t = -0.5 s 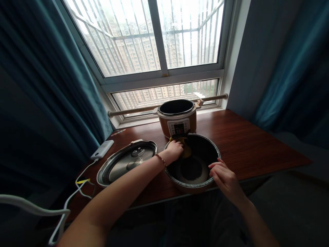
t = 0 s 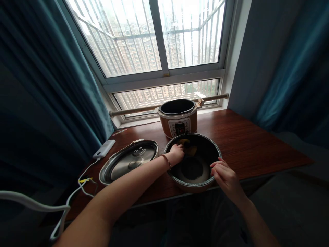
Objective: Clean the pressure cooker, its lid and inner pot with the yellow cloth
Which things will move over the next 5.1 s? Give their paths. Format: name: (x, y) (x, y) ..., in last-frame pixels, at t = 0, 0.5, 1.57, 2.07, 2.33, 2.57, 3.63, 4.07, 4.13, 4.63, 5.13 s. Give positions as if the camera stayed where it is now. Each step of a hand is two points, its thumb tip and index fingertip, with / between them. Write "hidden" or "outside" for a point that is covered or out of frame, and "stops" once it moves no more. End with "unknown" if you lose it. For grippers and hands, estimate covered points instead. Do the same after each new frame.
yellow cloth: hidden hidden (200, 175) (198, 162) (196, 172) (195, 174) hidden hidden hidden (237, 169) (193, 157)
golden inner pot with black lining: (193, 161) (193, 162) (191, 160) (189, 160) (188, 160) (188, 160) (187, 156) (187, 156) (187, 156) (194, 156) (190, 151)
right hand: (214, 171)/(213, 177) (214, 171)/(213, 177) (199, 186)/(198, 187) (182, 154)/(184, 158) (188, 180)/(181, 180) (200, 183)/(195, 186) unknown

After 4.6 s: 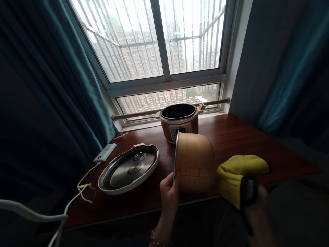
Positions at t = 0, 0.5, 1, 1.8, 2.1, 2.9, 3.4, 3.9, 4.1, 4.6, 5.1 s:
yellow cloth: (241, 178) (194, 164) (184, 136) (199, 164) (200, 171) (178, 142) (196, 132) (184, 158) (187, 158) (197, 148) (200, 174)
golden inner pot with black lining: (195, 163) (191, 158) (194, 170) (195, 172) (195, 172) (197, 184) (196, 180) (195, 174) (191, 184) (200, 173) (198, 162)
left hand: (178, 174)/(178, 186) (175, 178)/(177, 183) (176, 198)/(179, 197) (179, 204)/(178, 186) (179, 209)/(180, 197) (194, 236)/(199, 228) unknown
right hand: (250, 169)/(237, 175) (172, 178)/(161, 165) (189, 138)/(185, 135) (187, 176)/(179, 162) (184, 193)/(170, 182) (180, 143)/(180, 145) (201, 135)/(193, 132) (196, 170)/(183, 171) (199, 160)/(187, 168) (204, 138)/(199, 134) (202, 134)/(196, 132)

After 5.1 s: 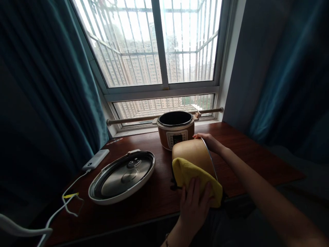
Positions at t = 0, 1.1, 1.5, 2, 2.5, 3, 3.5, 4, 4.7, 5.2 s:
yellow cloth: (196, 180) (181, 158) (190, 177) (171, 182) (175, 178) (177, 178) (180, 174) (176, 179) (170, 180) (182, 182)
golden inner pot with black lining: (194, 168) (193, 165) (191, 164) (188, 168) (192, 165) (191, 164) (192, 163) (193, 163) (191, 164) (193, 160)
left hand: (211, 196)/(210, 183) (179, 155)/(173, 144) (202, 190)/(200, 176) (175, 183)/(164, 172) (190, 190)/(177, 179) (190, 184)/(180, 170) (200, 193)/(194, 179) (186, 187)/(172, 176) (181, 186)/(171, 177) (201, 195)/(200, 180)
right hand: (198, 141)/(193, 139) (211, 176)/(204, 171) (209, 173)/(205, 173) (206, 169)/(201, 165) (207, 177)/(203, 178) (205, 169)/(200, 171) (202, 159)/(198, 160) (207, 172)/(201, 167) (206, 164)/(200, 163) (206, 172)/(202, 177)

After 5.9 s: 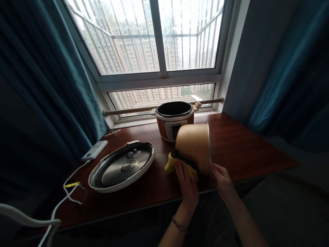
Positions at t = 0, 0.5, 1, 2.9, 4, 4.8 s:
yellow cloth: (179, 165) (168, 173) (181, 171) (183, 173) (180, 173) (164, 153)
golden inner pot with black lining: (193, 149) (192, 151) (193, 147) (191, 166) stops
left hand: (191, 176)/(184, 164) (183, 173)/(173, 163) (199, 179)/(196, 166) (198, 192)/(203, 178) (190, 190)/(194, 176) (175, 159)/(179, 151)
right hand: (210, 165)/(206, 171) (210, 154)/(204, 159) (203, 160)/(201, 168) (205, 190)/(201, 190) (210, 189)/(207, 210) (202, 178)/(200, 164)

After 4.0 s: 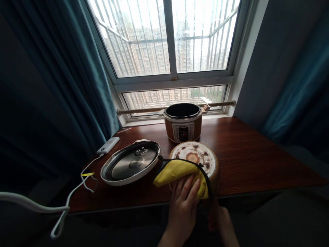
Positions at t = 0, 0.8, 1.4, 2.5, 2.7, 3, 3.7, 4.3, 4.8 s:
yellow cloth: (183, 175) (169, 153) (176, 145) (200, 167) (205, 161) (205, 158) (197, 150) (219, 162) (198, 178)
left hand: (192, 194)/(197, 179) (179, 160)/(183, 153) (177, 146)/(180, 143) (181, 181)/(186, 171) (181, 183)/(186, 172) (181, 183)/(185, 173) (182, 183)/(186, 172) (185, 183)/(189, 172) (186, 185)/(189, 174)
right hand: (214, 196)/(210, 217) (206, 183)/(204, 168) (206, 182)/(201, 169) (192, 183)/(187, 167) (199, 166)/(196, 156) (195, 163)/(193, 152) (190, 143)/(188, 139) (224, 164)/(220, 157) (196, 182)/(193, 174)

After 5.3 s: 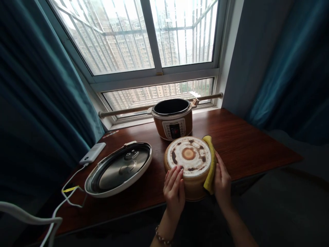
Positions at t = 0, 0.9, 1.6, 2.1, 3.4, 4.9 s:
yellow cloth: (210, 165) (189, 160) (176, 148) (160, 157) (198, 165) (227, 169)
left hand: (180, 182)/(183, 171) (201, 183)/(202, 168) (180, 151)/(184, 147) (162, 150)/(165, 147) (176, 175)/(176, 161) (167, 191)/(166, 176)
right hand: (217, 167)/(215, 154) (213, 165)/(207, 156) (211, 167)/(207, 158) (211, 167)/(206, 158) (192, 189)/(190, 175) (225, 164)/(217, 159)

